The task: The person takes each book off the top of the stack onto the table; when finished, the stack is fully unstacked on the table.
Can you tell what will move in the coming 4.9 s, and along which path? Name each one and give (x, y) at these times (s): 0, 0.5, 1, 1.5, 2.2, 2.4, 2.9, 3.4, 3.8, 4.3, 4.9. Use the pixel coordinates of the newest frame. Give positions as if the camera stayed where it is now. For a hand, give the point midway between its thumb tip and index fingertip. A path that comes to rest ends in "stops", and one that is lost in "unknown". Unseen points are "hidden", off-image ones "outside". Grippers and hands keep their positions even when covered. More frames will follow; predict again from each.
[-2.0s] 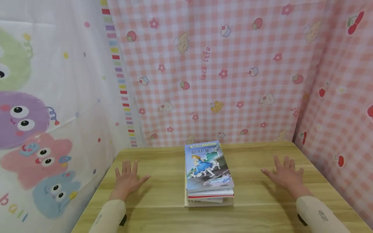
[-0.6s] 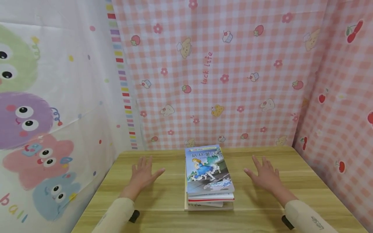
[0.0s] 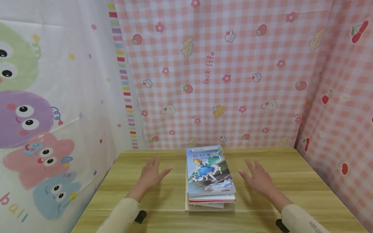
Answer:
blue fairy tale book: (209, 170) (209, 170) (209, 170) (209, 170) (209, 170) (208, 170) (204, 169) (204, 168) (204, 168) (202, 169) (192, 165)
left hand: (165, 159) (172, 159) (178, 163) (184, 168) (191, 174) (191, 174) (189, 172) (188, 172) (187, 174) (182, 173) (173, 169)
right hand: (240, 162) (237, 162) (235, 164) (230, 168) unknown

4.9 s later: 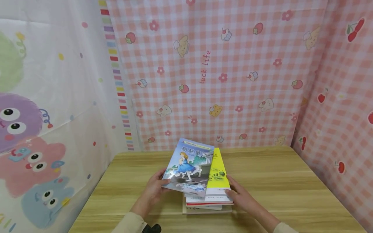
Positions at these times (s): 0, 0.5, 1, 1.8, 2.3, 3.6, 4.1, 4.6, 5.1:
blue fairy tale book: (189, 166) (164, 157) (145, 159) (136, 165) (132, 167) (131, 169) stops
left hand: (170, 171) (147, 165) (129, 167) (121, 170) (116, 172) (111, 168) (120, 162) (136, 159) (154, 161)

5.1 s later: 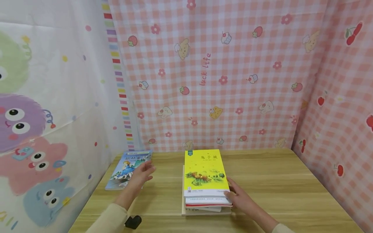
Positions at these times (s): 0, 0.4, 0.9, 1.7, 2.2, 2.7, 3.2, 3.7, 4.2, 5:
yellow book: (205, 172) (205, 172) (205, 172) (202, 173) (201, 173) (197, 172) (194, 172) (186, 170) (172, 162) (163, 163)
left hand: (154, 162) (167, 166) (180, 173) (184, 179) (183, 179) (179, 178) (175, 176) (168, 174) (155, 169) (148, 167)

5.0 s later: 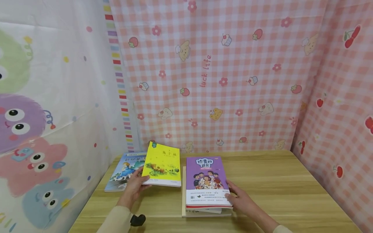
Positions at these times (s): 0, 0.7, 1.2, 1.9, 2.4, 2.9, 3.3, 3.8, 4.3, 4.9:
left hand: (148, 169) (152, 168) (152, 171) (150, 172) (148, 172) (152, 168) (160, 169) (170, 173) (178, 178) (183, 182)

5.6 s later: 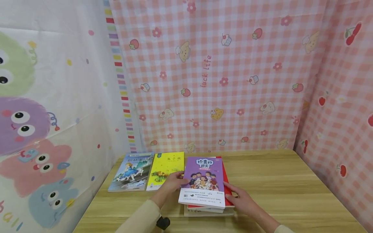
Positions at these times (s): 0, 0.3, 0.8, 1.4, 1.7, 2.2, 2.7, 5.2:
purple book: (203, 181) (203, 180) (203, 181) (197, 178) (191, 179) (181, 178) (165, 183) hidden
left hand: (187, 173) (187, 169) (188, 167) (182, 165) (177, 165) (167, 165) (152, 169) unknown

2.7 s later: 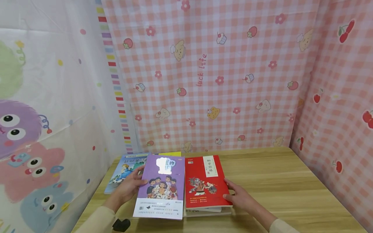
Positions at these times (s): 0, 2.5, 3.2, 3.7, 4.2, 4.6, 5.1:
purple book: (162, 184) hidden (114, 214) stops

